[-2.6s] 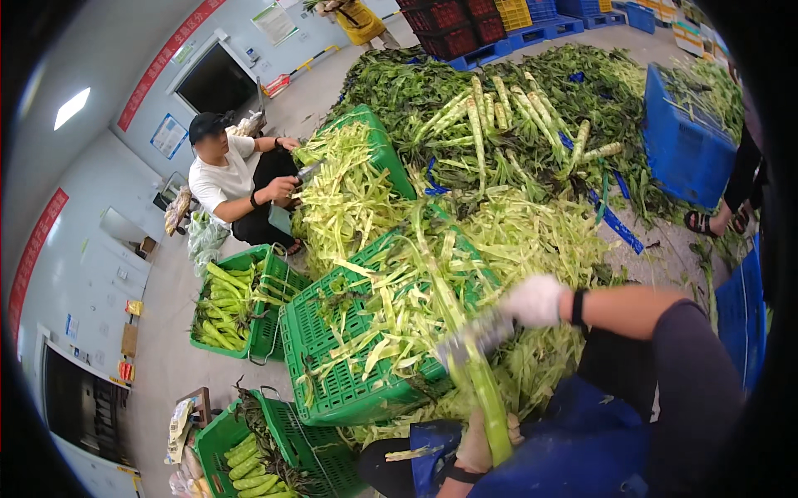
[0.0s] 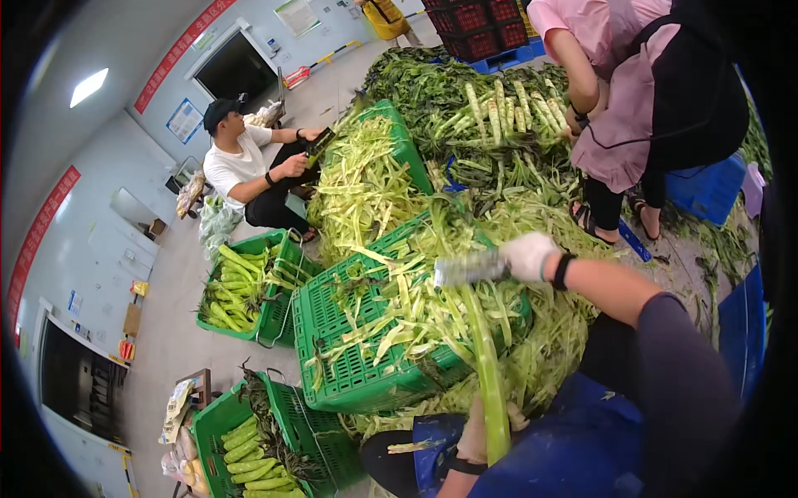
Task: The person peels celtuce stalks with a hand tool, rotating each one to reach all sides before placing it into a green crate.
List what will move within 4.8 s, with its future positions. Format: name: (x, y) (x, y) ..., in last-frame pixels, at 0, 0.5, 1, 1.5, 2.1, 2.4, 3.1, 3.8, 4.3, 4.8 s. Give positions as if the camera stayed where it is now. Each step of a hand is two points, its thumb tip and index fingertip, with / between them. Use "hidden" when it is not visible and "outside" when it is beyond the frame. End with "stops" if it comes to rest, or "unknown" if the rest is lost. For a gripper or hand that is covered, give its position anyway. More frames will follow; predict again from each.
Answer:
metal peeling knife: (471, 269) (491, 311) (479, 244) (455, 258) (488, 248) (486, 368) (487, 317) (501, 300) (475, 399) hidden
celtuce stalk: (483, 342) (485, 348) (484, 344) (478, 334) (488, 342) (484, 344) (490, 347) (492, 353) (478, 353) (462, 350)
left hand: (478, 394)/(507, 393) (482, 393)/(508, 389) (480, 400)/(512, 397) (490, 406)/(510, 414) (481, 398)/(501, 401) (481, 399)/(503, 401) (484, 396)/(504, 392) (484, 397)/(502, 389) (470, 399)/(495, 393) (472, 406)/(451, 377)
right hand: (515, 270)/(510, 269) (540, 306)/(531, 302) (522, 249)/(514, 244) (502, 249)/(493, 246) (517, 262)/(513, 258) (537, 337)/(529, 338) (539, 307)/(536, 306) (544, 323)/(544, 318) (528, 376)/(521, 371) (558, 254)/(556, 250)

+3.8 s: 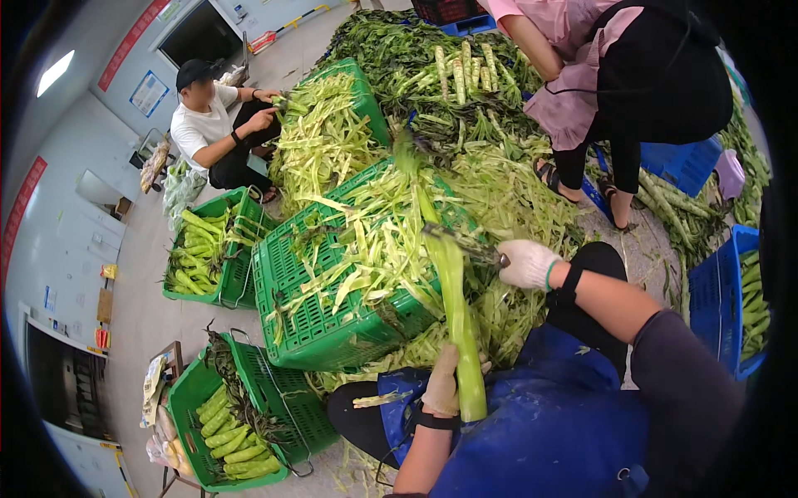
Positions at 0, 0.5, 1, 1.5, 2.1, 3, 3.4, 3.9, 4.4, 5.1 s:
metal peeling knife: (464, 245) (439, 347) hidden hidden hidden (442, 202) (551, 176) (538, 232) hidden hidden
celtuce stalk: (455, 299) (441, 299) (424, 295) (291, 357) (196, 417) hidden hidden hidden hidden hidden
left hand: (449, 345)/(467, 338) (434, 347)/(460, 342) (437, 354)/(415, 324) (248, 403)/(247, 387) (247, 466)/(227, 465) (415, 299)/(393, 275) (438, 266)/(429, 245) (426, 258)/(412, 240) (426, 255)/(412, 239) (441, 250)/(431, 242)
right hand: (508, 270)/(508, 265) (494, 324)/(486, 319) (523, 203)/(521, 199) (500, 212)/(498, 205) (497, 217)/(492, 198) (486, 234)/(486, 224) (566, 218)/(567, 216) (557, 258)/(554, 258) (559, 259)/(557, 265) (595, 232)/(593, 229)

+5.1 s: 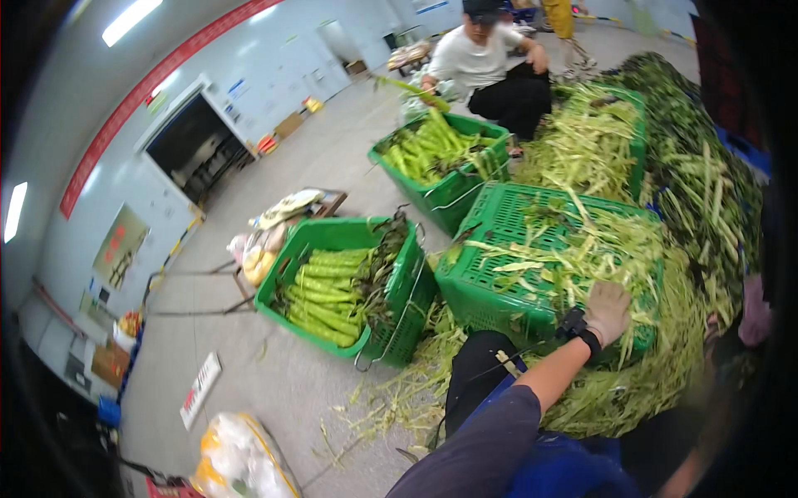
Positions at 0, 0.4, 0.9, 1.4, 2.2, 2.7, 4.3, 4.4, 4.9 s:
metal peeling knife: hidden hidden (694, 338) (676, 250) (674, 202) (695, 237) (706, 292) (702, 298) (656, 374)
celtuce stalk: hidden hidden hidden hidden hidden hidden (700, 332) (677, 352) (616, 392)
left hand: (621, 312)/(620, 300) (630, 316)/(632, 302) (615, 321)/(617, 307) (611, 328)/(615, 307) (608, 336)/(610, 314) (603, 335)/(610, 311) (617, 318)/(623, 304) (609, 327)/(618, 313) (632, 375)/(637, 386)
right hand: (694, 409)/(695, 406) (697, 406)/(696, 408) (685, 378)/(688, 381) (682, 278)/(684, 278) (685, 225)/(688, 219) (699, 258)/(703, 261) (688, 337)/(682, 341) (677, 343)/(673, 362) (614, 424)/(604, 440)

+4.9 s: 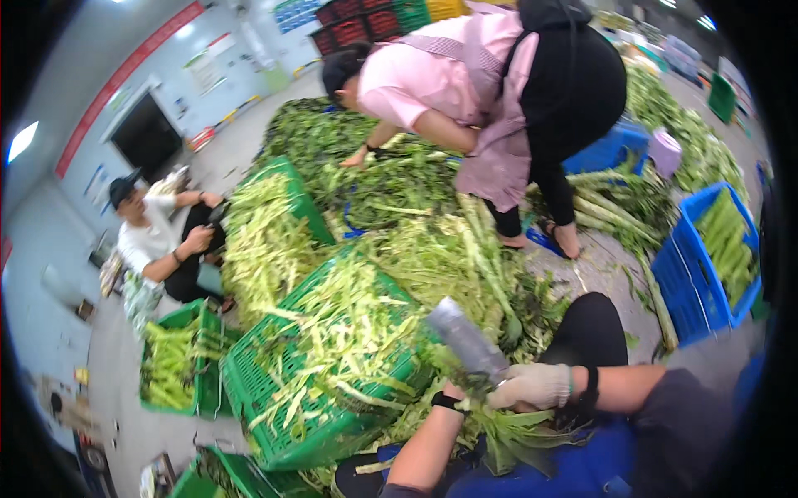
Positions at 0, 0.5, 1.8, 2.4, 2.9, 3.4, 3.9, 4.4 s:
metal peeling knife: (469, 341) (496, 304) (391, 364) (415, 267) (388, 320) (396, 386) (405, 428) (408, 293)
celtuce stalk: (464, 380) (361, 363) (397, 394) (406, 397) (404, 402) (395, 403) stops
left hand: (461, 350)/(476, 346) (354, 387)/(377, 377) (407, 456)/(425, 450) (403, 445)/(432, 446) (404, 451)/(425, 446) (400, 452)/(420, 439) (412, 452)/(429, 438) (388, 447)/(401, 436)
right hand: (488, 403)/(503, 409) (508, 359)/(512, 359) (440, 347)/(439, 347) (452, 275)/(451, 273) (436, 313)/(428, 314) (442, 367)/(437, 365) (448, 382)/(440, 383) (449, 308)/(449, 304)

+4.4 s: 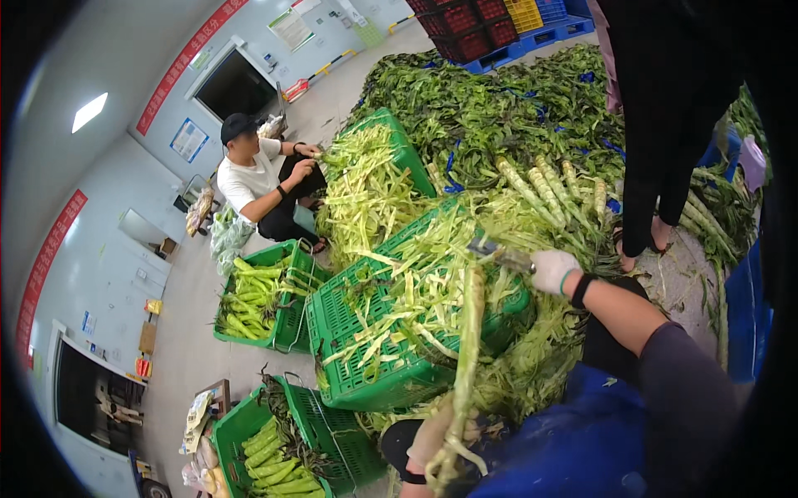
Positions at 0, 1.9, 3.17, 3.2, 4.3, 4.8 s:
metal peeling knife: (501, 254) (470, 360) (480, 293) (486, 277) (472, 313) (519, 234)
left hand: (450, 402)/(464, 394) (460, 406)/(488, 415) (472, 408)/(497, 412) (473, 408)/(498, 412) (460, 404)/(485, 411) (464, 405)/(492, 411)
right hand: (538, 276)/(538, 272) (524, 342)/(518, 340) (529, 278)/(528, 276) (530, 278)/(530, 277) (521, 303)/(514, 305) (551, 249)/(555, 250)

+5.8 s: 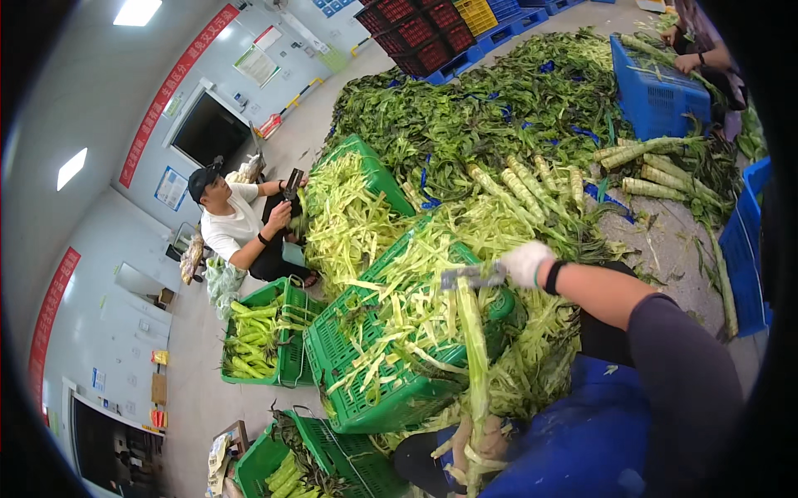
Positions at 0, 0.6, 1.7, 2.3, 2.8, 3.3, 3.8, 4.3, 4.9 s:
metal peeling knife: (473, 276) (502, 242) (462, 359) (461, 303) (461, 287) (464, 327) (460, 314) (465, 290) (458, 315)
left hand: (463, 417)/(487, 421) (454, 418)/(489, 406) (467, 415)/(493, 400) (470, 416)/(497, 404) (471, 416)/(495, 407) (464, 421)/(490, 411) (465, 418)/(490, 410) (451, 417)/(478, 410) (462, 417)/(487, 412)
right hand: (517, 275)/(514, 274) (502, 282)/(510, 294) (510, 332)/(499, 334) (509, 293)/(506, 292) (507, 280)/(507, 278) (513, 327)/(508, 323) (510, 298)/(497, 299) (512, 285)/(507, 282) (507, 311)/(500, 311)

